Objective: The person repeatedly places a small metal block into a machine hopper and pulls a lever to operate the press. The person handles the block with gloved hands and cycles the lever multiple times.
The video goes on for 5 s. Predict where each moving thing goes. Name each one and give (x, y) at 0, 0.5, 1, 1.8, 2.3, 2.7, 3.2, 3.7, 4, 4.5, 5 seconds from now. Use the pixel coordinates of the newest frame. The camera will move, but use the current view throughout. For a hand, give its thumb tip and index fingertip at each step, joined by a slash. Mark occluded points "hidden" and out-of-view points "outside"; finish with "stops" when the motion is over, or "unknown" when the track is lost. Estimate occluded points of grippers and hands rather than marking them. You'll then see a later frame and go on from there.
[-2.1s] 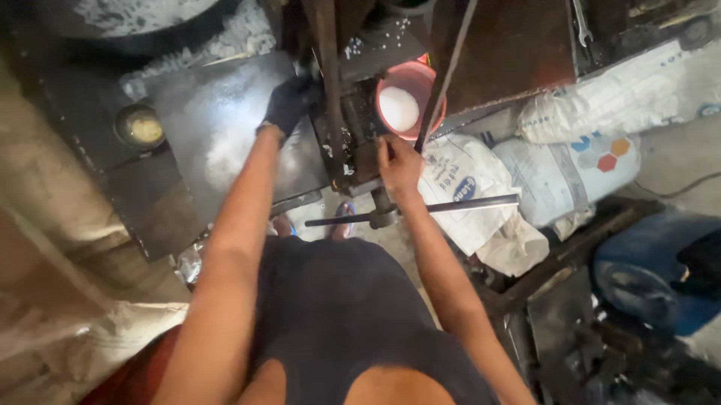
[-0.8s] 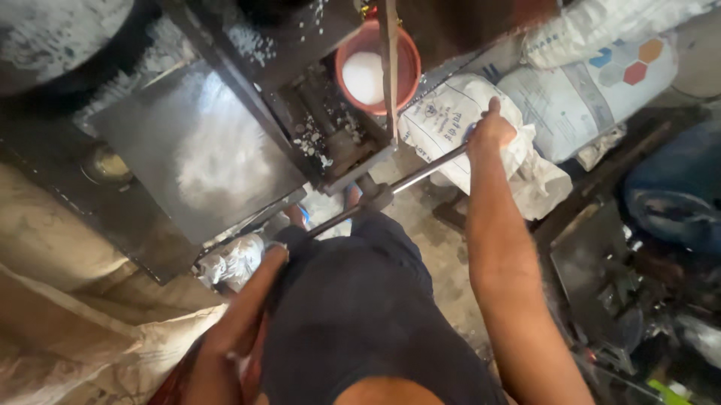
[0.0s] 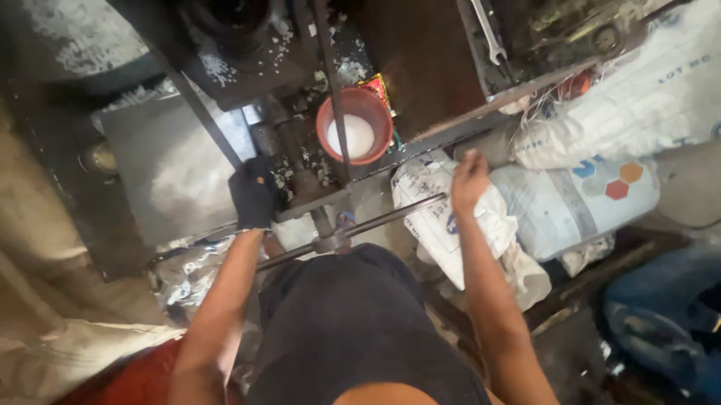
steel T-bar screw handle: (349, 233) (349, 233) (349, 233) (349, 233) (349, 233) (349, 233) (349, 233) (349, 233) (331, 237) (346, 232) (358, 233)
left hand: (263, 165)/(267, 159) (274, 160)/(281, 159) (276, 157)/(283, 155) (273, 156)/(283, 158) (279, 162)/(282, 159) (270, 157)/(279, 159) (267, 167)/(268, 156) (264, 224)/(262, 214) (263, 270)/(253, 266) (261, 258)/(253, 252) (280, 258)/(276, 252)

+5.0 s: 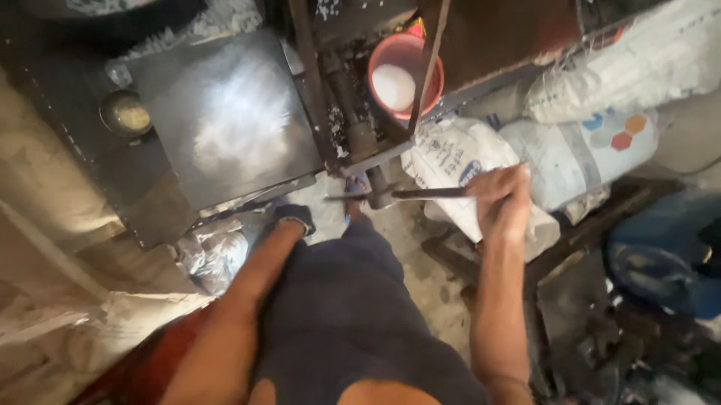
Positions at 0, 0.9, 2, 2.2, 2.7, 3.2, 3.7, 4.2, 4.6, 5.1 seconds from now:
steel T-bar screw handle: (406, 195) (427, 190) stops
metal mold block with pins: hidden hidden (267, 84) (237, 110) (231, 122) (235, 124) (235, 124) (239, 125) (237, 138) (249, 129)
flat metal mold plate: hidden hidden (288, 93) (254, 119) (242, 136) (267, 150) hidden hidden hidden (280, 129)
left hand: (315, 221)/(309, 216) (278, 154)/(281, 152) (277, 104)/(261, 86) (254, 132)/(224, 115) (219, 187)/(218, 181) (272, 162)/(257, 140) (309, 70)/(301, 49) (261, 94)/(256, 69) (257, 157)/(219, 115) (266, 137)/(259, 96)
right hand: (509, 171)/(492, 195) (349, 145)/(344, 158) (382, 72)/(378, 65) (344, 138)/(340, 132) (229, 154)/(257, 97) (278, 174)/(285, 138) (378, 117)/(380, 113) (372, 119)/(374, 115) (363, 115)/(366, 112) (371, 120)/(374, 116)

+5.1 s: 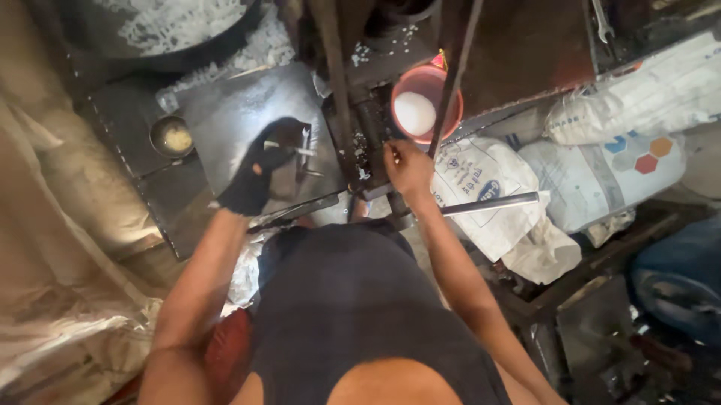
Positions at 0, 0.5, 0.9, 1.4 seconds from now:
metal mold block with pins: (276, 155) (304, 154) (304, 147) (305, 153)
left hand: (292, 163)/(286, 125) (317, 174)/(302, 128) (309, 166)/(298, 128) (311, 168)/(304, 128)

